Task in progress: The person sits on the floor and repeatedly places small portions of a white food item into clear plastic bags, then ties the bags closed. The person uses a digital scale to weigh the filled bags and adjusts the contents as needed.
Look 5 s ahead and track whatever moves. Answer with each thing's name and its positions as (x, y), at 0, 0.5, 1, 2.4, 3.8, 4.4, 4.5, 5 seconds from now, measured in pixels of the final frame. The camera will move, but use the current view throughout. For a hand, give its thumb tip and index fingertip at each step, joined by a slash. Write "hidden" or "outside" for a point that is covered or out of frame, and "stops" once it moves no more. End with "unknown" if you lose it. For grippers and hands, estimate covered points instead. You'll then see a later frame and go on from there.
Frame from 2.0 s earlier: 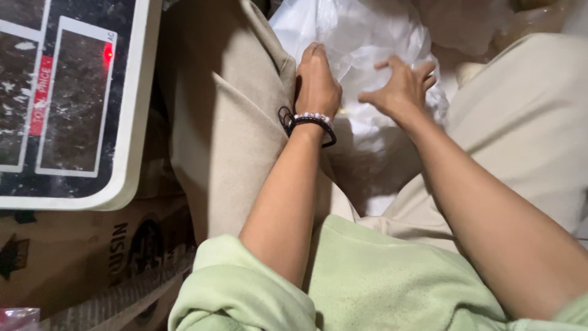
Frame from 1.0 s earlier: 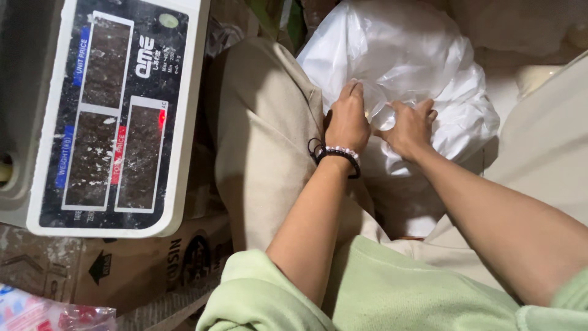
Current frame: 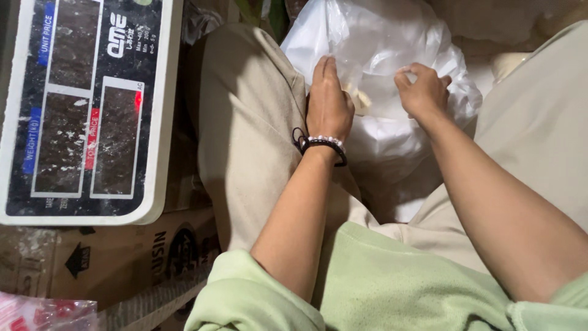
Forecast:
clear plastic scoop cup: (382, 95) (404, 76) (435, 42) (404, 55) (386, 59) stops
small clear plastic bag: (345, 77) (336, 66) (354, 75) (357, 85) (352, 86) stops
left hand: (334, 92)/(330, 58) (325, 80)/(315, 43) (344, 87)/(344, 57) (348, 94)/(352, 71) (344, 97)/(346, 70) stops
right hand: (397, 77)/(401, 72) (449, 42)/(448, 47) outside (395, 53)/(410, 30) (377, 61)/(394, 34) (377, 58)/(395, 33) stops

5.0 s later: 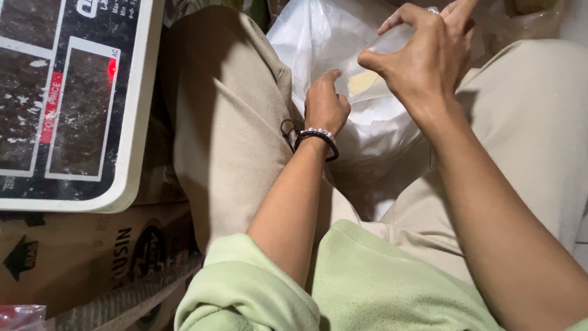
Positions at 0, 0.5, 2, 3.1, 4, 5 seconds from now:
right hand: (369, 57)/(392, 34) (369, 55)/(389, 33) (369, 58)/(387, 31) (390, 62)/(405, 39) (376, 67)/(386, 42) (373, 70)/(384, 44)

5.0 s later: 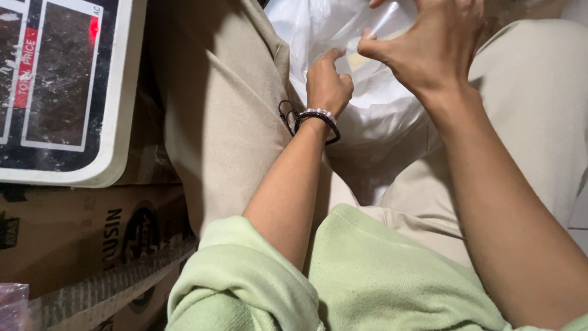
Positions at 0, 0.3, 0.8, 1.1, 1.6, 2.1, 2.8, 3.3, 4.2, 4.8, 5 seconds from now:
clear plastic scoop cup: (380, 33) (380, 39) (384, 39) (380, 39) (376, 41) (375, 42) (389, 33) (383, 48) (353, 71) (353, 81) (358, 76)
small clear plastic bag: (344, 64) (343, 68) (343, 67) (343, 66) (343, 66) (344, 66) (343, 69) (339, 63) (336, 59) stops
left hand: (338, 77)/(340, 50) (337, 78)/(340, 53) (340, 79)/(340, 53) (341, 78)/(341, 54) (341, 78)/(341, 54) (344, 77)/(343, 56) (336, 79)/(338, 57) (326, 70)/(325, 49) (327, 66)/(326, 41) stops
right hand: (375, 45)/(387, 15) (374, 56)/(377, 16) (378, 61)/(380, 18) (373, 63)/(377, 24) (364, 66)/(372, 25) (364, 64)/(368, 26) (385, 48)/(401, 10) (394, 45)/(415, 8) (349, 89)/(363, 57) (348, 98)/(359, 71) (354, 89)/(365, 64)

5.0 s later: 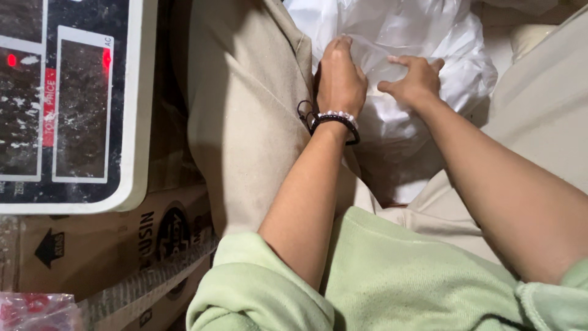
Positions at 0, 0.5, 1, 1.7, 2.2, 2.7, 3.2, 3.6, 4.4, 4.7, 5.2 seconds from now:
clear plastic scoop cup: (384, 74) (398, 71) (420, 66) (439, 55) (443, 50) (443, 41) (422, 41) (415, 37) (410, 35) (407, 39) (405, 40)
small clear plastic bag: (360, 55) (357, 49) (362, 41) (366, 58) (367, 61) (373, 63) (373, 63) stops
left hand: (348, 66)/(347, 39) (345, 61)/(342, 33) (350, 55)/(352, 23) (354, 74)/(356, 43) (355, 72)/(355, 44) (362, 78)/(370, 49) (363, 76)/(369, 45) (363, 75)/(367, 44) (360, 77)/(363, 47) stops
right hand: (380, 88)/(392, 60) (407, 66)/(419, 48) (435, 53)/(446, 33) (463, 36)/(468, 17) (472, 30)/(473, 13) (482, 14)/(495, 13) (433, 24)/(478, 11) (422, 29)/(462, 0) (400, 42)/(425, 15) (402, 50)/(421, 14) (401, 54)/(428, 14)

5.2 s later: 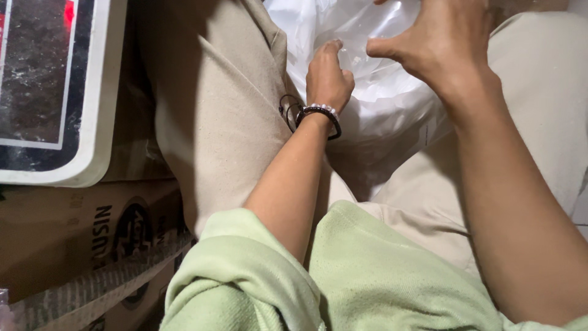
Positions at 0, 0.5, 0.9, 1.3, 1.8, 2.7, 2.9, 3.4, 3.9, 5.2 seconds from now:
clear plastic scoop cup: (380, 31) (386, 27) (392, 35) (372, 58) (362, 71) (356, 78) (356, 79) (363, 74) (372, 76) (413, 29)
left hand: (340, 71)/(337, 41) (337, 73)/(338, 43) (331, 71)/(331, 43) (327, 68)/(328, 37) (325, 68)/(327, 39) (326, 67)/(330, 32) (328, 64)/(329, 27) (329, 64)/(329, 29) (330, 65)/(330, 32) (332, 66)/(333, 36)
right hand: (377, 44)/(401, 7) (385, 44)/outside (405, 37)/outside (369, 75)/(377, 42) (362, 90)/(367, 59) (355, 96)/(358, 67) (354, 95)/(361, 67) (365, 79)/(378, 63) (383, 63)/(396, 54) (444, 4)/outside

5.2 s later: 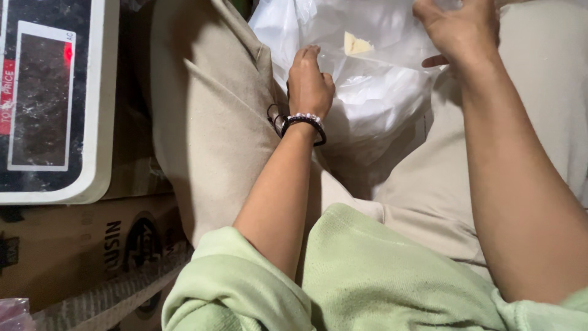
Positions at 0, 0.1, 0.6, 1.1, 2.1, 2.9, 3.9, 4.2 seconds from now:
clear plastic scoop cup: (390, 33) (388, 31) (371, 40) (359, 44) (354, 41) (349, 41) (345, 42) (343, 43)
right hand: (415, 9)/outside (413, 5)/outside (388, 19)/(432, 2) (370, 32)/(408, 9) (353, 33)/(397, 14) (349, 35)/(392, 18) (339, 57)/(344, 19) (337, 60)/(339, 21)

